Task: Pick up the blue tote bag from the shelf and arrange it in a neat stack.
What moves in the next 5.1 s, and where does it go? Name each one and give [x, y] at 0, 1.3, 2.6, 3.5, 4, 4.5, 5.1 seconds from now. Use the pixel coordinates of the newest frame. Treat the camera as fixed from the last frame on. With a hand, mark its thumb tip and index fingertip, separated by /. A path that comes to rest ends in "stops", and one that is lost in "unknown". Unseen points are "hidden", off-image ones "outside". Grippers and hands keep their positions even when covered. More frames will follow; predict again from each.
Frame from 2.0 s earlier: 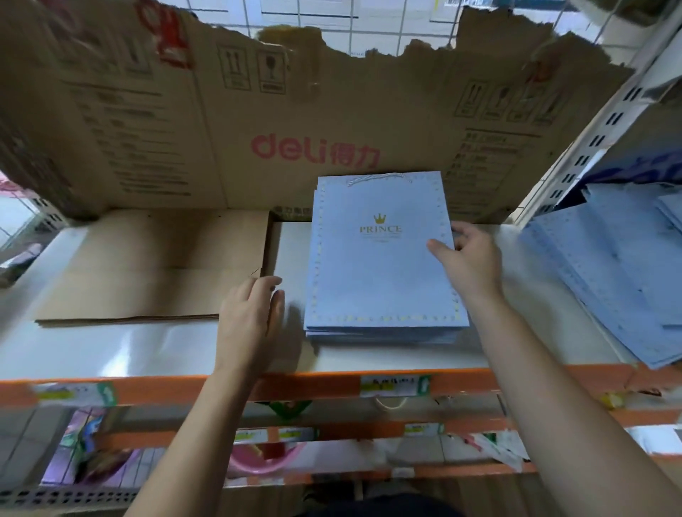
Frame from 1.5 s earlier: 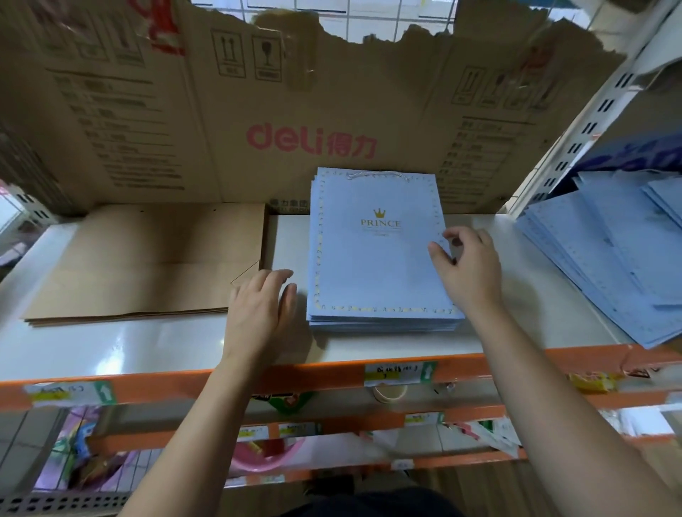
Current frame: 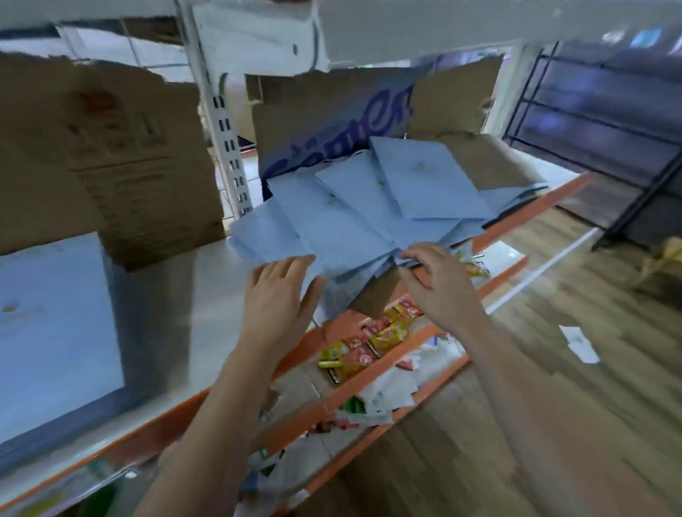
blue PRINCE paper bag: [428, 179] [397, 208] [331, 225] [212, 314] [185, 320] [165, 310] [66, 315]
blue PRINCE paper bag: [375, 200] [375, 200] [337, 257] [49, 400] [4, 356] outside hidden
left hand: [318, 278]/[309, 265] [372, 191]/[357, 181] [311, 269]/[300, 277] [0, 410]/outside outside outside outside
right hand: [403, 271]/[401, 261] [439, 179]/[464, 168] [411, 179]/[411, 181] [236, 283]/[251, 277] [189, 286]/[207, 283] [169, 296]/[174, 295] [74, 305]/[83, 288]

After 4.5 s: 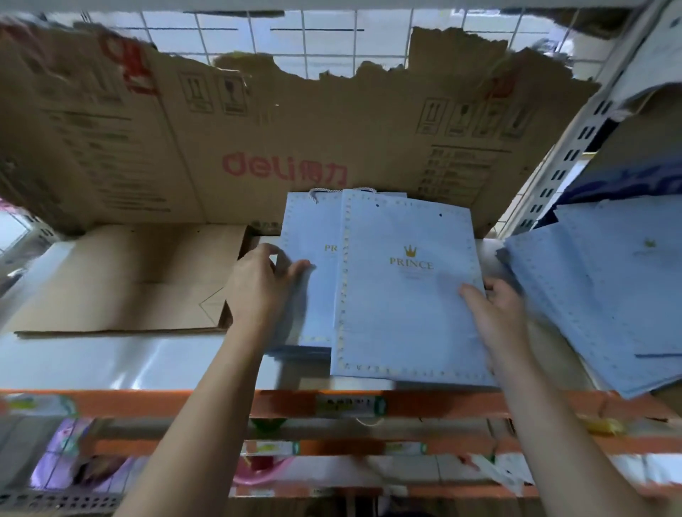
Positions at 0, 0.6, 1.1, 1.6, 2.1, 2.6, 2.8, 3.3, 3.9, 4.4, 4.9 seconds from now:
blue PRINCE paper bag: [410, 284] [346, 260] stops
blue PRINCE paper bag: [641, 269] [641, 269] [641, 269] [641, 269] [641, 269] [641, 269] [641, 269] [641, 269] [659, 274] outside outside
blue PRINCE paper bag: [565, 298] [565, 298] [565, 298] [565, 298] [565, 298] [565, 298] [565, 298] [565, 298] [565, 298] [565, 298] [588, 281]
left hand: [308, 259]/[284, 259] [237, 304]/[243, 308] [240, 306]/[246, 306] [284, 350]/[253, 347] [278, 333]/[256, 343] [308, 283]/[294, 280] [394, 291]/[383, 281] [578, 323]/[556, 311] [581, 325]/[553, 322] [584, 305]/[548, 308] [576, 280]/[563, 283]
right hand: [458, 285]/[464, 287] [391, 260]/[399, 248] [388, 270]/[402, 257] [375, 358]/[407, 323] [375, 343]/[404, 319] [443, 316]/[452, 303] [544, 315]/[547, 305] outside outside outside outside

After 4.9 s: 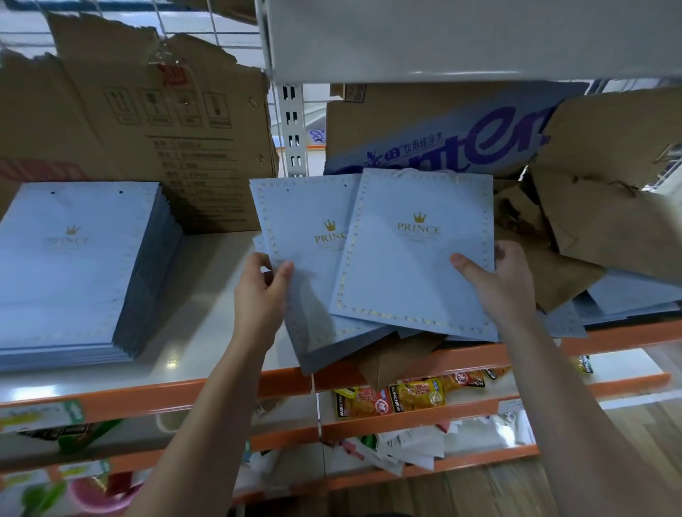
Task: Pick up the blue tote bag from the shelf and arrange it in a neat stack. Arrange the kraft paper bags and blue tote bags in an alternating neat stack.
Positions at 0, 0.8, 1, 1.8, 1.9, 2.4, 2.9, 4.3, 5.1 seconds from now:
blue PRINCE paper bag: [418, 249] [239, 256] [200, 271] [149, 256] [130, 250] [118, 254] [126, 255] [69, 265] [69, 265]
blue PRINCE paper bag: [314, 259] [74, 255] [34, 265] [0, 269] outside hidden hidden hidden hidden
left hand: [287, 259]/[280, 263] outside outside outside outside outside outside [200, 277]/[207, 268] [319, 287]/[319, 280]
right hand: [451, 255]/[477, 247] [257, 255]/[268, 267] [209, 271]/[225, 282] [142, 264]/[164, 260] [119, 251]/[144, 244] [96, 255]/[132, 243] [101, 264]/[147, 247] [339, 276]/[336, 272] [430, 282]/[428, 276]

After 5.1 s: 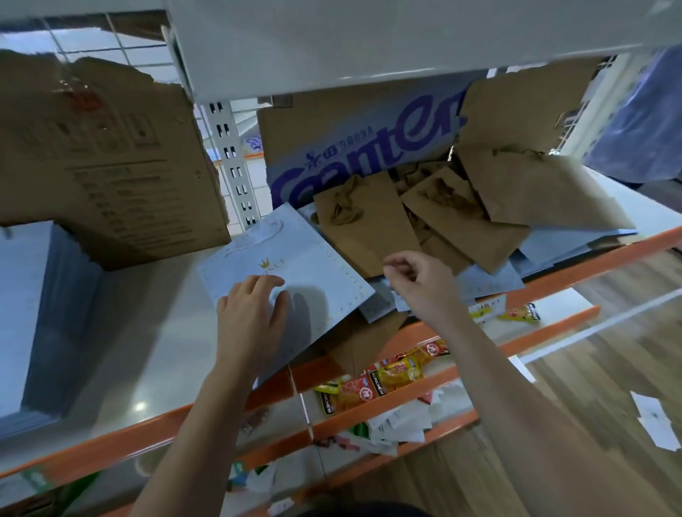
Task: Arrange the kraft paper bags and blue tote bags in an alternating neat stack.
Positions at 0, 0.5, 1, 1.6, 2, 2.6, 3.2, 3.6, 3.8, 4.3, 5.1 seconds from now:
blue PRINCE paper bag: [288, 282] [271, 297] [263, 271] [339, 229] [402, 215] [382, 250] [444, 231] [449, 228] [436, 221] [317, 280] [116, 424]
large kraft paper bag: [538, 190] [538, 190] [538, 190] [538, 190] [538, 190] [538, 190] [521, 193] [526, 192] [531, 181] [426, 207] [312, 240]
left hand: [283, 292]/[282, 285] [242, 307]/[237, 298] [218, 289]/[216, 278] [295, 247]/[267, 214] [369, 228]/[349, 201] [356, 265]/[330, 241] [412, 241]/[402, 216] [424, 233]/[403, 210] [408, 234]/[399, 207] [273, 323]/[237, 298] outside
right hand: [385, 267]/[383, 261] [340, 287]/[339, 281] [340, 278]/[333, 268] [422, 263]/[417, 250] [513, 238]/[504, 232] [521, 223]/[518, 221] [584, 211]/[604, 215] [598, 199]/[610, 199] [617, 195]/[616, 194] [504, 210]/[516, 213] [392, 271]/[398, 265]

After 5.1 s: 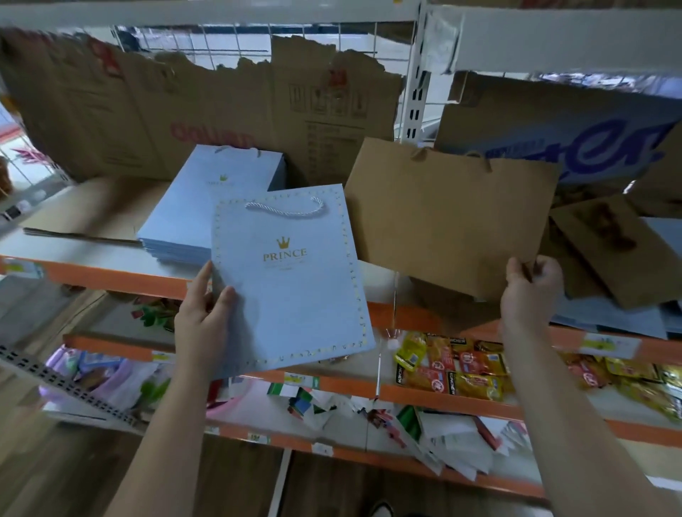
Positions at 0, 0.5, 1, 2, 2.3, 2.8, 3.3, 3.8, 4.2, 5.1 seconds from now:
blue PRINCE paper bag: [288, 277] [306, 279] [320, 255] [338, 245] [330, 244] [351, 237] stops
large kraft paper bag: [450, 219] [473, 213] [498, 228] [463, 234] [445, 230] [349, 192] [175, 169] [111, 190] [110, 204] [114, 206]
left hand: [228, 287]/[209, 261] [258, 284]/[241, 263] [279, 249]/[270, 243] [322, 241]/[295, 242] [312, 238]/[294, 234] [234, 207]/[225, 191] [63, 226]/[58, 216] [15, 223]/[20, 215] [22, 223]/[24, 215] [25, 223]/[29, 216]
right hand: [517, 259]/[525, 257] [543, 246]/[551, 245] [561, 265]/[567, 267] [538, 258]/[541, 258] [525, 253]/[529, 250] [424, 211]/[423, 209] [226, 177]/[227, 181] [129, 187]/[143, 182] [131, 212]/[142, 199] [103, 235]/[145, 215]

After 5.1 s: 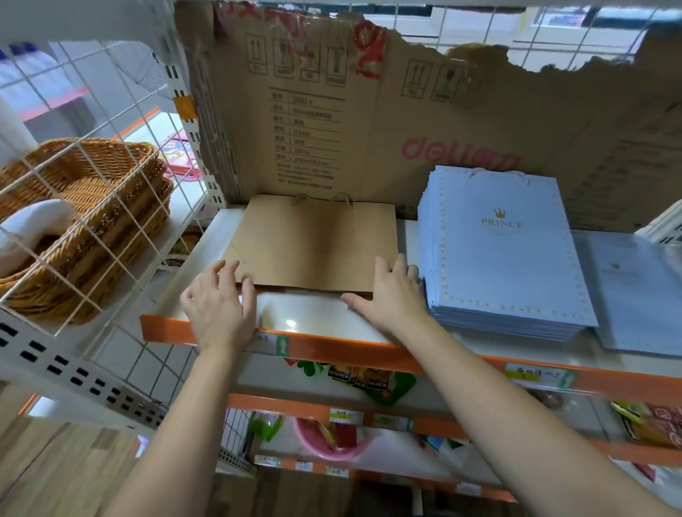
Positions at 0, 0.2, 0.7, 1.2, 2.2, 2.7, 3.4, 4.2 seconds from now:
left hand: [246, 278]/[235, 266] [290, 264]/[284, 245] [612, 283]/[587, 258] outside outside outside outside outside
right hand: [344, 291]/[379, 260] [372, 267]/[387, 232] outside outside outside outside outside outside

